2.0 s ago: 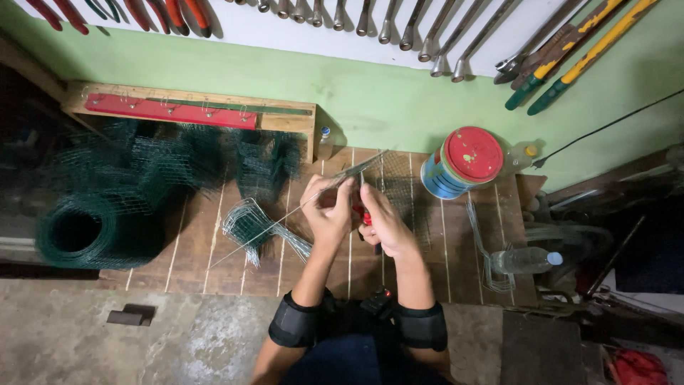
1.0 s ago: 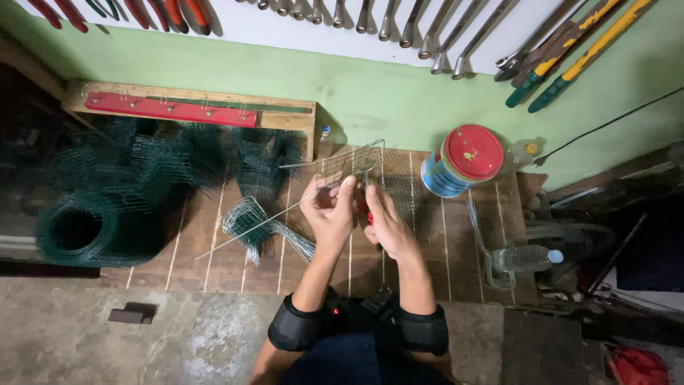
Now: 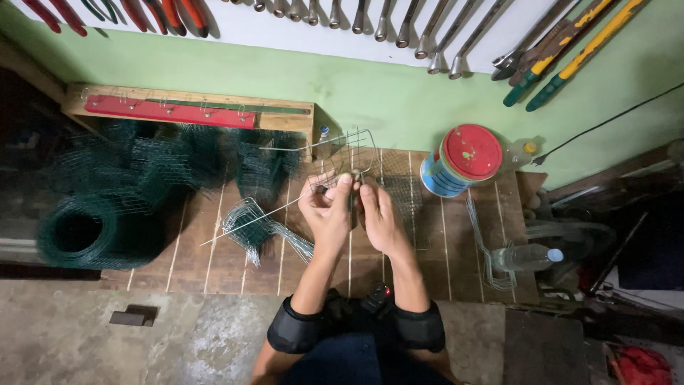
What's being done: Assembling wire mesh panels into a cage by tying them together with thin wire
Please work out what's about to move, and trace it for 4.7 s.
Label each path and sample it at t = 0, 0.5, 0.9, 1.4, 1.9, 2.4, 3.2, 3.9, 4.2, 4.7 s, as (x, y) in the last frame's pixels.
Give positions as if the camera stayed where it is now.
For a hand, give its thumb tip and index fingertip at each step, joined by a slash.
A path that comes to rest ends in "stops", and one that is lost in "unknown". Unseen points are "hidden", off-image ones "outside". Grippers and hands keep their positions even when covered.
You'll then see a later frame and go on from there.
bent wire frame with mesh panel: (343, 159) (341, 155) (357, 158) (391, 172) (415, 153) (429, 151) (430, 147) (422, 153) (411, 150) (403, 147)
red-handled pliers: (360, 200) (363, 192) (407, 184) (444, 182) (466, 186) (475, 196) (467, 193) (466, 187) (459, 181) (447, 178)
left hand: (345, 180)/(335, 174) (345, 179)/(335, 169) (362, 178)/(350, 166) (400, 195)/(361, 161) (423, 185)/(404, 151) (435, 186)/(421, 171) (430, 180)/(413, 167) (433, 183)/(413, 176) (425, 181)/(403, 175) (411, 175)/(396, 159)
right hand: (365, 185)/(355, 195) (364, 190)/(363, 176) (392, 182)/(387, 171) (433, 167)/(430, 161) (447, 175)/(449, 173) (455, 181)/(458, 179) (438, 184)/(453, 174) (443, 178)/(442, 181) (435, 175)/(433, 176) (423, 172)/(422, 175)

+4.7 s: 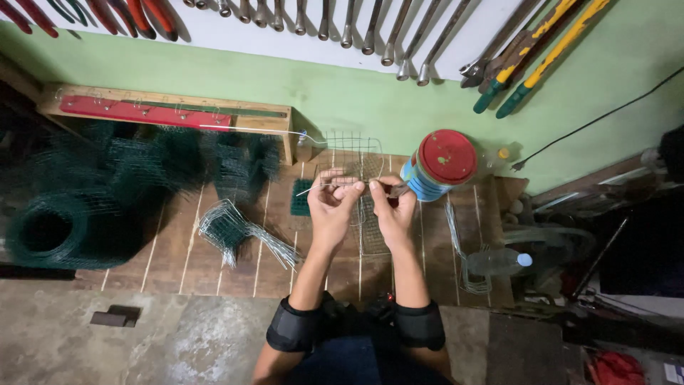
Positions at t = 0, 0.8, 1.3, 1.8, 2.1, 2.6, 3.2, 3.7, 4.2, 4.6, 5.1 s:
bent wire frame with mesh panel: (352, 159) (318, 155) (315, 155) (310, 158) (310, 161) (305, 162) (318, 172) (322, 175) (312, 174) (308, 166) (308, 166)
red-handled pliers: (397, 190) (341, 191) (336, 191) (330, 196) (330, 197) (330, 193) (339, 200) (342, 202) (334, 197) (335, 195) (358, 203)
left hand: (358, 187)/(344, 171) (323, 178)/(306, 162) (321, 179)/(307, 167) (318, 181)/(305, 173) (320, 184)/(308, 178) (311, 187)/(301, 176) (318, 194)/(316, 187) (322, 197)/(319, 189) (320, 195)/(303, 194) (314, 190)/(299, 184) (314, 189)/(302, 182)
right hand: (373, 184)/(372, 186) (344, 185)/(336, 176) (337, 184)/(328, 180) (333, 189)/(319, 189) (335, 188)/(327, 197) (325, 193)/(333, 183) (326, 205)/(338, 180) (329, 204)/(346, 186) (332, 193)/(325, 191) (324, 196)/(328, 191) (338, 189)/(337, 186)

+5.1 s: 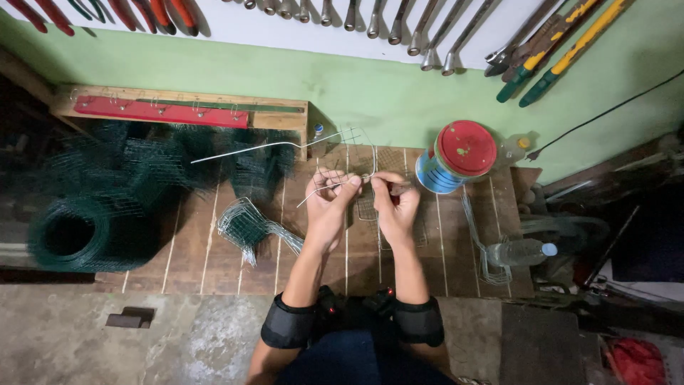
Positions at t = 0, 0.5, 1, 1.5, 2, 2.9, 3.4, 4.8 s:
red-handled pliers: (395, 194) (403, 190) (401, 199) (400, 202) (404, 196) (400, 193) (387, 192) (368, 188)
left hand: (354, 181)/(341, 174) (361, 184)/(348, 181) (362, 186)/(352, 185) (364, 186)/(353, 185) (367, 190)/(358, 185) (363, 186)/(352, 187) (361, 188)/(351, 188) (356, 186)/(342, 186)
right hand: (375, 180)/(373, 178) (380, 180)/(379, 177) (381, 186)/(379, 183) (382, 183)/(382, 180) (384, 184)/(381, 181) (374, 186)/(376, 180) (371, 187)/(371, 183) (366, 187)/(358, 181)

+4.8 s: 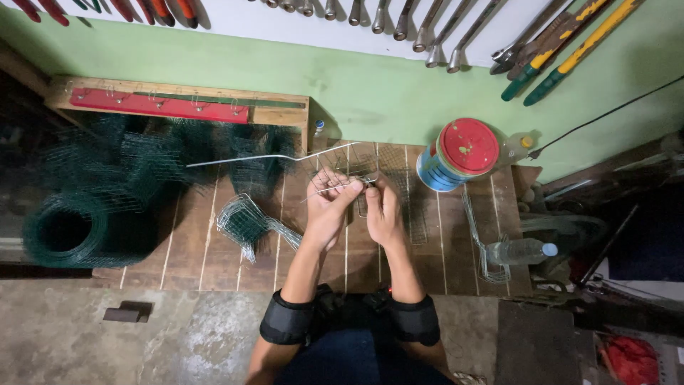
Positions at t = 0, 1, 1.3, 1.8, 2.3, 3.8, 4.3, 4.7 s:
bent wire frame with mesh panel: (345, 168) (341, 175) (337, 160) (339, 152) (350, 157) (339, 166) (339, 153) (331, 149)
red-handled pliers: (371, 186) (364, 189) (362, 185) (372, 186) (395, 190) (391, 184) (396, 179) (396, 181)
left hand: (358, 184)/(344, 183) (352, 181)/(335, 189) (352, 178)/(336, 179) (348, 176)/(339, 166) (352, 182)/(346, 170) (326, 161)/(315, 140) (357, 173)/(340, 142) (353, 172)/(343, 146)
right hand: (369, 185)/(360, 179) (362, 181)/(346, 187) (362, 183)/(357, 177) (370, 182)/(365, 179) (382, 182)/(381, 181) (385, 170)/(381, 173) (388, 169)/(382, 169) (382, 172)/(376, 174)

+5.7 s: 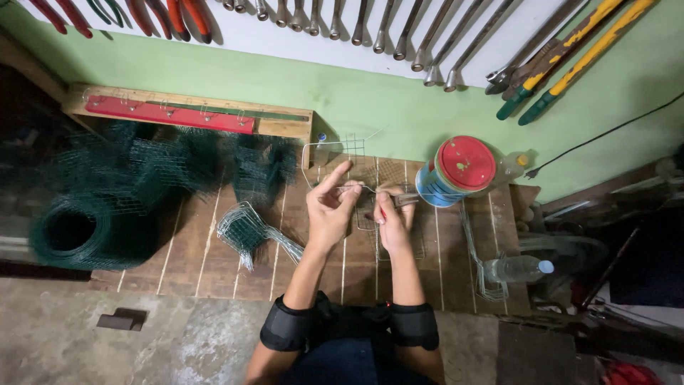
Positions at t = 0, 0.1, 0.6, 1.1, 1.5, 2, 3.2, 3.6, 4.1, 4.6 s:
bent wire frame with mesh panel: (336, 164) (337, 164) (335, 163) (341, 164) (342, 164) (338, 166) (342, 168) (350, 175) (325, 170) (325, 171)
red-handled pliers: (397, 201) (398, 202) (396, 204) (401, 203) (401, 204) (401, 203) (395, 203) (401, 204) (367, 211) (363, 203)
left hand: (357, 191)/(348, 165) (359, 190)/(347, 162) (350, 191)/(340, 160) (342, 188)/(344, 160) (352, 193)/(347, 163) (355, 191)/(341, 163) (361, 193)/(351, 168) (369, 195)/(361, 174) (349, 187)/(334, 167) (351, 189)/(337, 170)
right hand: (383, 194)/(380, 193) (386, 195)/(382, 193) (381, 196)/(378, 195) (386, 196)/(382, 196) (388, 196)/(384, 196) (385, 196)/(380, 196) (371, 196)/(371, 190) (383, 191)/(380, 191) (381, 194)/(365, 199) (367, 194)/(354, 194)

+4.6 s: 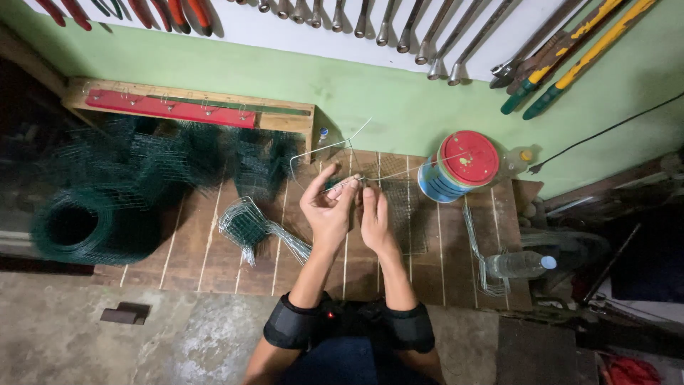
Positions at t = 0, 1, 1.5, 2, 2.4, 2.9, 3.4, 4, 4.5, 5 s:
bent wire frame with mesh panel: (325, 166) (339, 165) (332, 164) (321, 171) (324, 160) (328, 156) (357, 164) (411, 162) stops
red-handled pliers: (363, 198) (376, 195) (374, 195) (353, 199) (366, 190) (363, 215) (399, 200) (449, 201) (449, 198) (428, 192)
left hand: (351, 184)/(336, 165) (351, 191)/(344, 160) (352, 189)/(340, 162) (339, 182)/(330, 167) (344, 182)/(328, 153) (343, 179)/(333, 149) (374, 194)/(361, 155) (419, 199)/(416, 160) (427, 187)/(419, 158) (429, 182)/(422, 160)
right hand: (367, 189)/(354, 189) (368, 191)/(377, 181) (369, 193)/(375, 185) (354, 188)/(346, 205) (362, 190)/(367, 179) (364, 218)/(371, 210) (392, 186)/(380, 187) (443, 186)/(437, 193) (446, 184)/(442, 188) (434, 190)/(430, 179)

